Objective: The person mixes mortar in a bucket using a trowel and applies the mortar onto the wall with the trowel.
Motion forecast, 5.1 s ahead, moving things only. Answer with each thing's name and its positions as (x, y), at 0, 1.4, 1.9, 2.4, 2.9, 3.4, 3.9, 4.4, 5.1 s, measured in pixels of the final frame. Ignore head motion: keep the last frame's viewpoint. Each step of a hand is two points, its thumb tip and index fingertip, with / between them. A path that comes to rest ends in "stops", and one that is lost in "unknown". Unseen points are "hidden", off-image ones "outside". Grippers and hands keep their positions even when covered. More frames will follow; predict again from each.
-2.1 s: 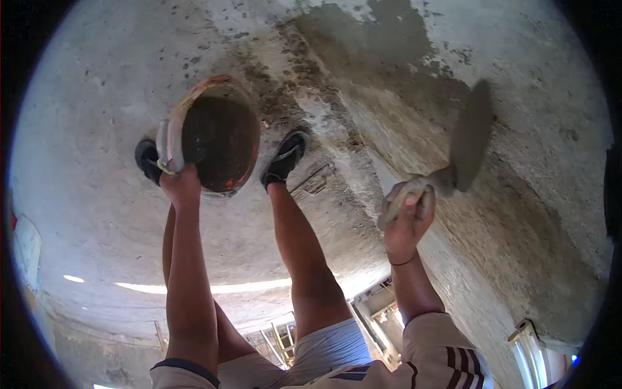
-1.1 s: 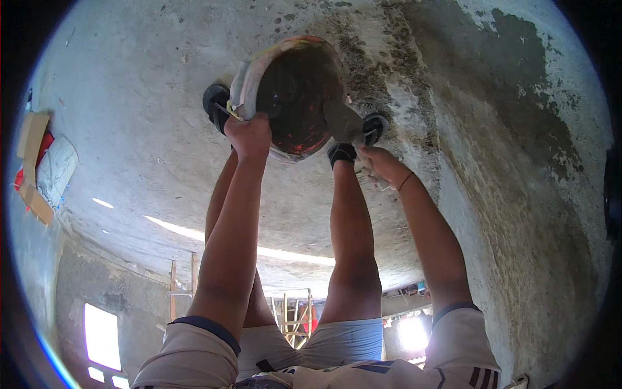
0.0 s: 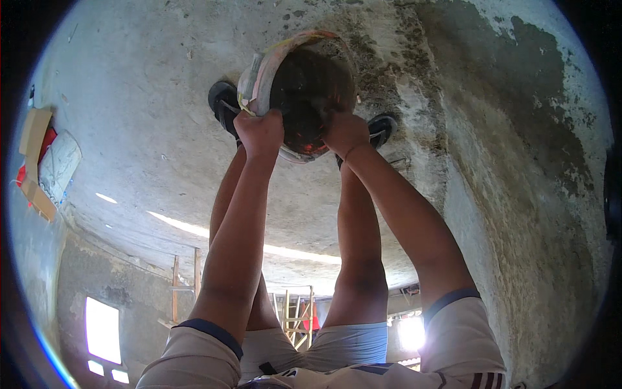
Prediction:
trowel with wooden handle: (307, 121) (373, 131) (483, 137) (515, 153) (503, 142) (524, 155) (525, 158) (529, 202) (548, 193)
left hand: (273, 107)/(271, 106) (266, 109)/(258, 97) (266, 108)/(258, 97) (263, 107)/(255, 100) stops
right hand: (327, 126)/(331, 122) (383, 161)/(390, 152) (453, 175)/(451, 166) (489, 203)/(482, 193) (475, 190)/(472, 181) (486, 196)/(485, 187) (492, 205)/(483, 196) (496, 229)/(497, 215) (494, 216)/(498, 200)

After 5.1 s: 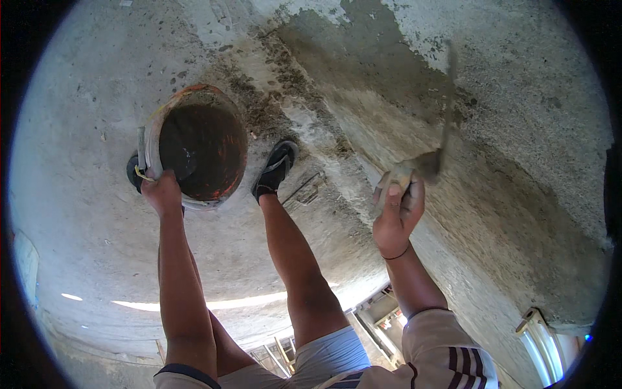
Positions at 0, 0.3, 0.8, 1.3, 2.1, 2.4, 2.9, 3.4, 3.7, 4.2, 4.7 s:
trowel with wooden handle: (441, 136) (380, 106) (440, 123) (485, 162) (405, 105) (433, 115) (454, 111) (409, 98) (424, 99) (400, 91) (494, 121)
right hand: (392, 184)/(392, 169) (365, 161)/(365, 155) (396, 182)/(392, 166) (427, 200)/(423, 182) (375, 160)/(376, 149) (395, 177)/(387, 164) (423, 181)/(410, 168) (393, 160)/(389, 154) (410, 171)/(398, 164) (390, 165)/(384, 154) (430, 182)/(421, 159)

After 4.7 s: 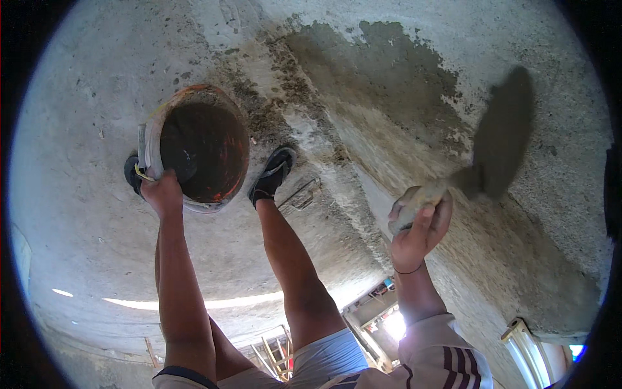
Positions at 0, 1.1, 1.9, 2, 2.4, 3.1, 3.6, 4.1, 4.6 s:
trowel with wooden handle: (492, 152) (414, 110) (370, 115) (366, 101) (317, 140) (205, 146) (216, 153) (359, 140) (401, 104)
right hand: (428, 205)/(421, 182) (387, 172)/(388, 159) (361, 175)/(373, 159) (357, 162)/(372, 147) (306, 182)/(312, 167) (223, 162)/(220, 153) (249, 179)/(250, 164) (330, 189)/(333, 176) (381, 167)/(364, 155)

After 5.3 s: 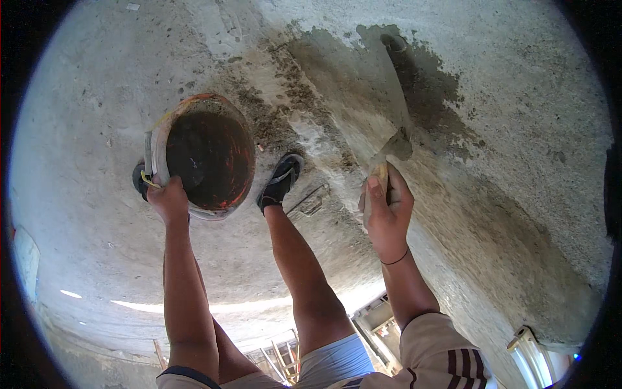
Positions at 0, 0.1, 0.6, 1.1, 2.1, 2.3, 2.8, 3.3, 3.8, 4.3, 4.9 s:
trowel with wooden handle: (393, 117) (397, 116) (404, 112) (419, 108) (384, 116) (385, 109) (375, 111) (392, 97) (394, 104) (394, 98) (396, 94)
right hand: (375, 179)/(372, 165) (376, 183)/(372, 168) (387, 180)/(371, 172) (389, 180)/(377, 165) (369, 176)/(352, 168) (374, 169)/(355, 163) (363, 169)/(347, 168) (369, 165)/(361, 154) (374, 171)/(371, 160) (370, 163)/(368, 159) (364, 151)/(362, 150)

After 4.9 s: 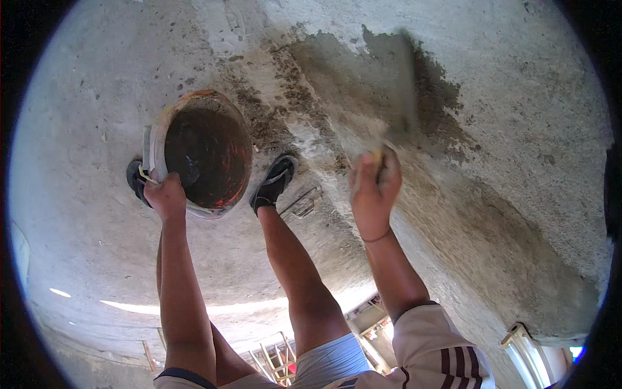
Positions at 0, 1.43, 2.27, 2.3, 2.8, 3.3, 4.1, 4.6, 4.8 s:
mortar bucket: (201, 153) (201, 153) (203, 152) (202, 152) (204, 151) (205, 149) (72, 312) hidden hidden
trowel with wooden handle: (399, 99) (413, 138) (383, 128) (377, 124) (424, 162) (441, 177) (390, 252) (366, 280) (358, 289)
left hand: (171, 172)/(169, 172) (169, 173)/(168, 176) (171, 171)/(170, 174) (170, 172)/(169, 175) (170, 171)/(168, 174) (172, 168)/(168, 166) (82, 349)/(74, 336) unknown
right hand: (367, 153)/(364, 152) (388, 181)/(381, 178) (371, 182)/(372, 176) (367, 175)/(369, 171) (395, 213)/(396, 206) (406, 223)/(403, 217) (364, 298)/(365, 290) (336, 290)/(331, 285) (354, 294)/(346, 289)

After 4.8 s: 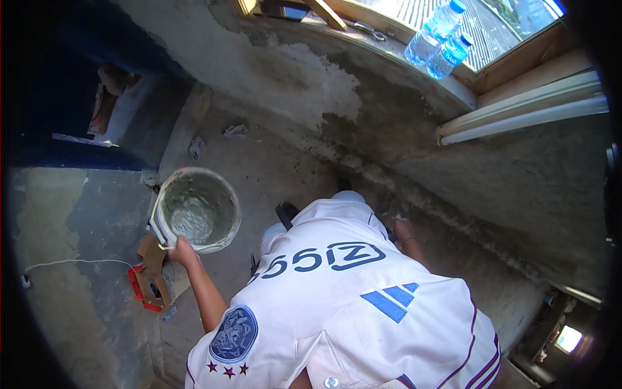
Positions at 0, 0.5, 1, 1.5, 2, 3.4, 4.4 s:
mortar bucket: (197, 211) (232, 136) (242, 99) (220, 94) (220, 105) (220, 92) (224, 87)
trowel with wooden handle: (399, 216) (344, 112) (317, 85) (247, 70) (209, 56) (211, 59) (219, 54)
left hand: (181, 235)/(178, 233) (188, 168)/(184, 155) (189, 121)/(188, 106) (158, 95)/(157, 90) (158, 100)/(163, 87) (168, 80)/(165, 77) (177, 76)/(175, 71)
right hand: (394, 217)/(396, 221) (378, 153)/(377, 146) (381, 112)/(372, 92) (320, 83)/(306, 64) (277, 53)/(265, 41) (256, 54)/(253, 52) (272, 59)/(272, 58)

